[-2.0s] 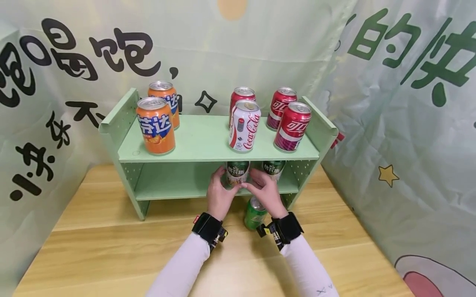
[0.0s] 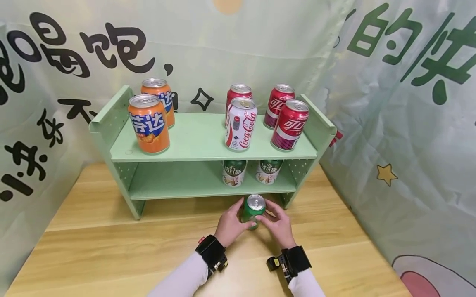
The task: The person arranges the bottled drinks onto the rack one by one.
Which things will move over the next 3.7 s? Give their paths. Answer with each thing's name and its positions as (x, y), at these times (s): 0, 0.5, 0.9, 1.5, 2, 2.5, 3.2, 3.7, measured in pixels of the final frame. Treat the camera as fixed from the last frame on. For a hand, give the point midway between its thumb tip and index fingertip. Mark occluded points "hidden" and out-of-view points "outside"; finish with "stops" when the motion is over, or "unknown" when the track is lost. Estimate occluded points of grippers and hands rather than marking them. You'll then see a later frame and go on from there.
bright green Sprite can: (254, 212) (252, 213) (253, 214) (246, 208) (235, 196) (203, 190) (177, 183) (168, 178)
left hand: (253, 211) (253, 212) (253, 213) (247, 207) (235, 195) (203, 189) (176, 181) (166, 176)
right hand: (265, 211) (261, 213) (262, 214) (255, 207) (244, 196) (212, 189) (186, 179) (174, 173)

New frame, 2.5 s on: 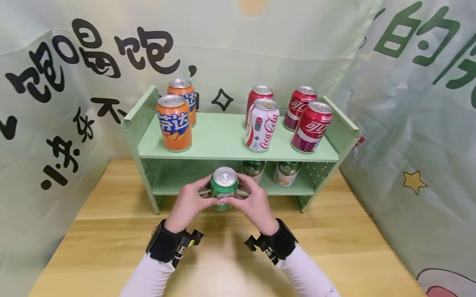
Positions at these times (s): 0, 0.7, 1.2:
bright green Sprite can: (224, 188) (199, 180) (190, 176)
left hand: (222, 187) (196, 179) (187, 174)
right hand: (231, 188) (206, 177) (195, 171)

